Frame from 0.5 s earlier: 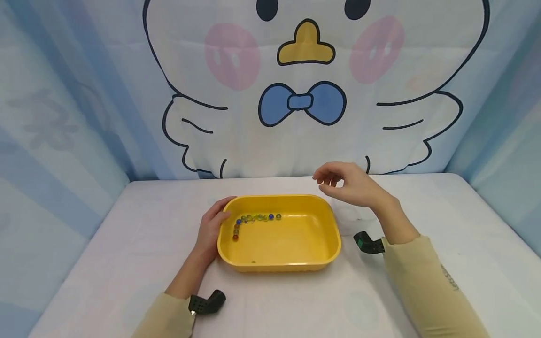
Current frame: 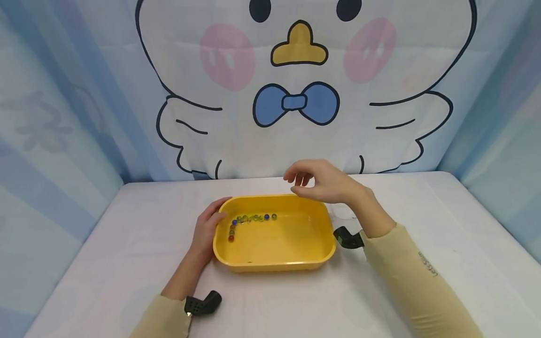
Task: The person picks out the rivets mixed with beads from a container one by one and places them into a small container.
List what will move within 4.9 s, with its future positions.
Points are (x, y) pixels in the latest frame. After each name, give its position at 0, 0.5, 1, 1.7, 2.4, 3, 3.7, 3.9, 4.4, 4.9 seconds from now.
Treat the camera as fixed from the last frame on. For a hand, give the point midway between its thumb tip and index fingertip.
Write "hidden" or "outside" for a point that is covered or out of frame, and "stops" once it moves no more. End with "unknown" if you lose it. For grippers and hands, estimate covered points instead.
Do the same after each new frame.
right hand: (291, 185) (271, 190) (260, 201) (249, 217) (247, 225) (250, 226) (252, 228) (253, 229) (257, 231) (250, 232)

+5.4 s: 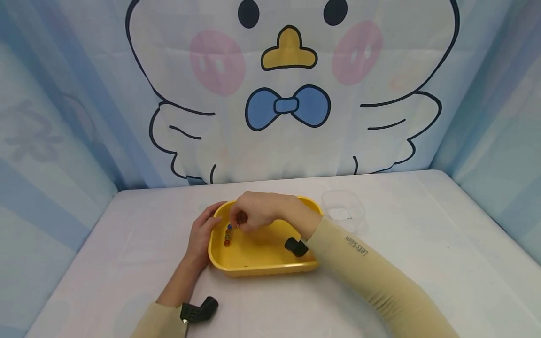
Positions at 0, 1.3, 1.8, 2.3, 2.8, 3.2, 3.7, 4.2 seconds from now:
small metal rivet: (238, 226) (269, 205) (300, 196) (325, 192) (334, 194) (344, 218) stops
right hand: (241, 229) (272, 206) (303, 197) (327, 193) (335, 195) (338, 195) (334, 192) (323, 191)

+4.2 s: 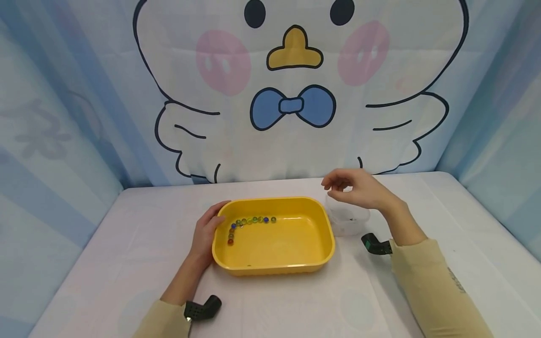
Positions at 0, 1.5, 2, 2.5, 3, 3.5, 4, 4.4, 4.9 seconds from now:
right hand: (327, 191) (274, 189) (259, 197) (250, 212) (246, 226) (245, 228) (247, 231) (245, 232) (248, 237)

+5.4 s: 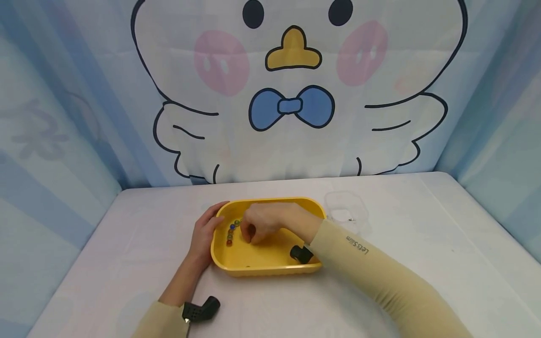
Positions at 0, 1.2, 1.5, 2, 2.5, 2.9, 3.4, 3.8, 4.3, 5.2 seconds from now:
small metal rivet: hidden (241, 229) (244, 223) (258, 213) (280, 202) (298, 195) (317, 194) (333, 196) (337, 201) (337, 213)
right hand: (252, 241) (249, 231) (251, 223) (264, 214) (285, 203) (302, 196) (321, 195) (335, 198) (339, 203) (341, 202)

